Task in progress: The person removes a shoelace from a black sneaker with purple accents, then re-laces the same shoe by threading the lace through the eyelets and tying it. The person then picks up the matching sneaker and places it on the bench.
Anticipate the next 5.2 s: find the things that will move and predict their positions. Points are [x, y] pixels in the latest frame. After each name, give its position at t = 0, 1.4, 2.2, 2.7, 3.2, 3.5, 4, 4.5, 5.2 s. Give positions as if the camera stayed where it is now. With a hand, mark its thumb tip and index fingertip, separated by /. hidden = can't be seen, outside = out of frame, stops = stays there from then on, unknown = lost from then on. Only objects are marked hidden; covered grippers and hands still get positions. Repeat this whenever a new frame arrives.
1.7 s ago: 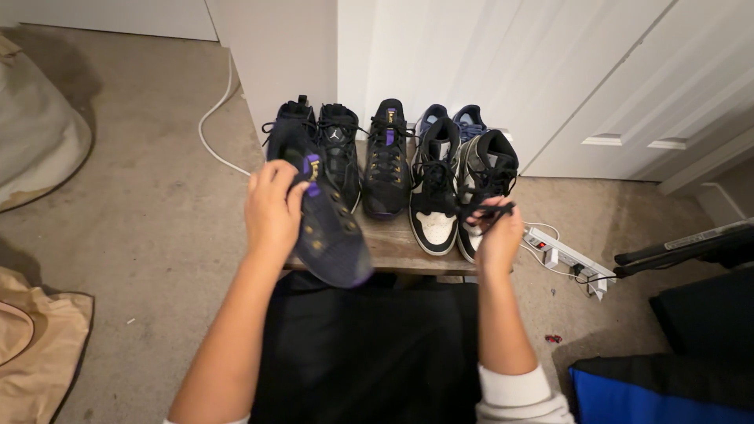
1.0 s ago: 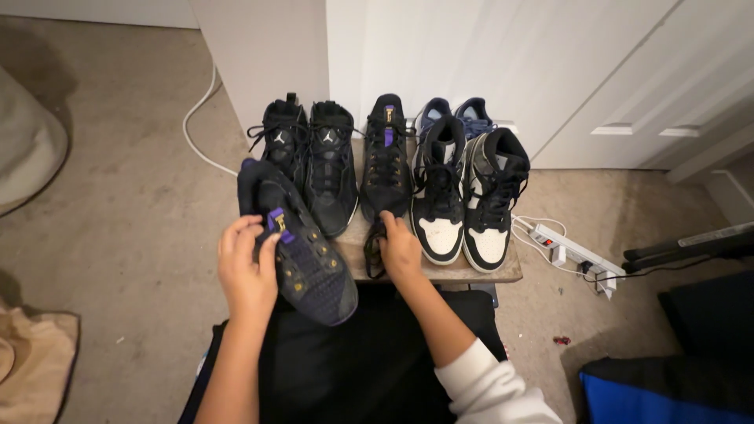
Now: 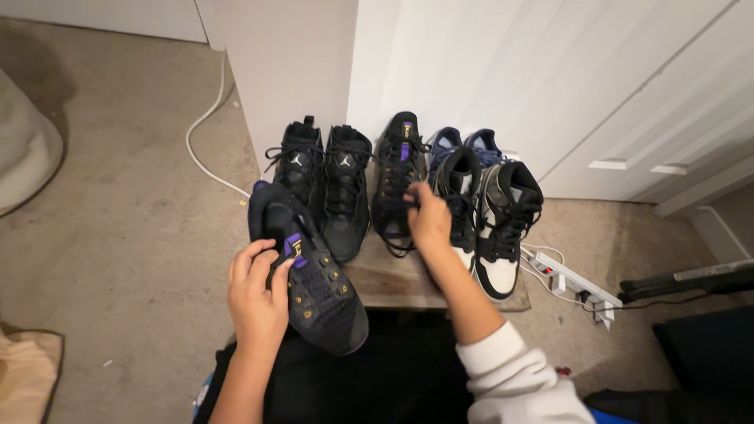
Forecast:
unlaced black sneaker with purple accents: [306, 269] [281, 234] [289, 234] [268, 226] [267, 225] [267, 227] [274, 225] [324, 237] [436, 270]
laced black sneaker with purple accents: [397, 177] [399, 180] [356, 92] [320, 106] [320, 110] [321, 110] [323, 110] [334, 116] [334, 116]
black shoelace: [397, 236] [386, 215] [372, 138] [358, 162] [364, 173] [365, 175] [370, 179] [455, 191] [601, 293]
left hand: [287, 261]/[278, 254] [268, 234]/[261, 223] [274, 223]/[264, 216] [258, 223]/[247, 218] [263, 223]/[251, 217] [264, 224]/[254, 217] [269, 223]/[259, 215] [315, 235]/[306, 227] [420, 255]/[415, 241]
right hand: [415, 207]/[412, 190] [398, 154]/[411, 141] [370, 111]/[376, 88] [336, 109]/[325, 84] [330, 100]/[319, 61] [332, 98]/[320, 58] [339, 101]/[326, 54] [481, 153]/[470, 145] [581, 287]/[594, 275]

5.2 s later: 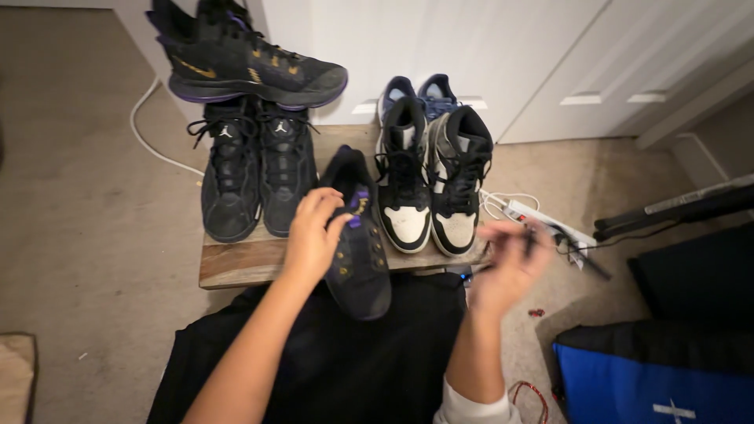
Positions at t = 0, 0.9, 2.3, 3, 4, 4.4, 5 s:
unlaced black sneaker with purple accents: [355, 233] [356, 214] stops
black shoelace: [536, 239] [401, 252] [335, 240] [296, 267] [273, 268] [277, 270] [279, 265]
left hand: [347, 217]/[340, 202] [336, 247]/[336, 240] [333, 238]/[340, 222] [244, 216]/[246, 215] [342, 276]/[339, 268] [365, 272]/[365, 268] [369, 255]/[366, 252]
right hand: [516, 234]/[530, 220] [388, 258]/[380, 256] [340, 250]/[339, 246] [416, 229]/[413, 237] [379, 272]/[375, 269] [376, 272]/[377, 262] [382, 252]/[389, 247]

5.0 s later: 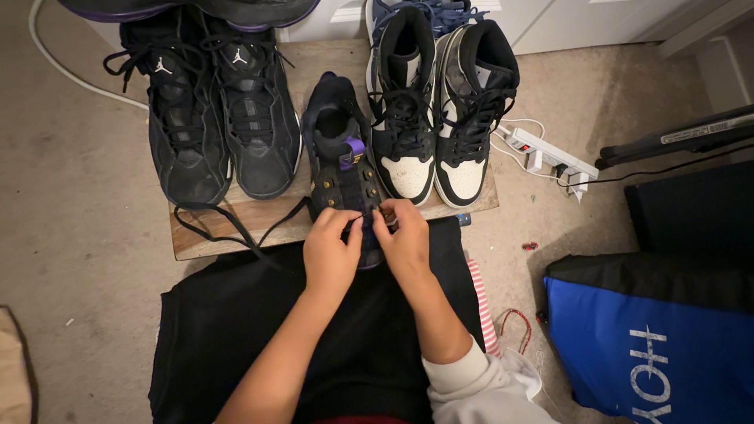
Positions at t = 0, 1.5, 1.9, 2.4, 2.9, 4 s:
left hand: [360, 221]/[357, 217] [364, 213]/[361, 210] [363, 211]/[361, 210] [367, 212]/[364, 209] stops

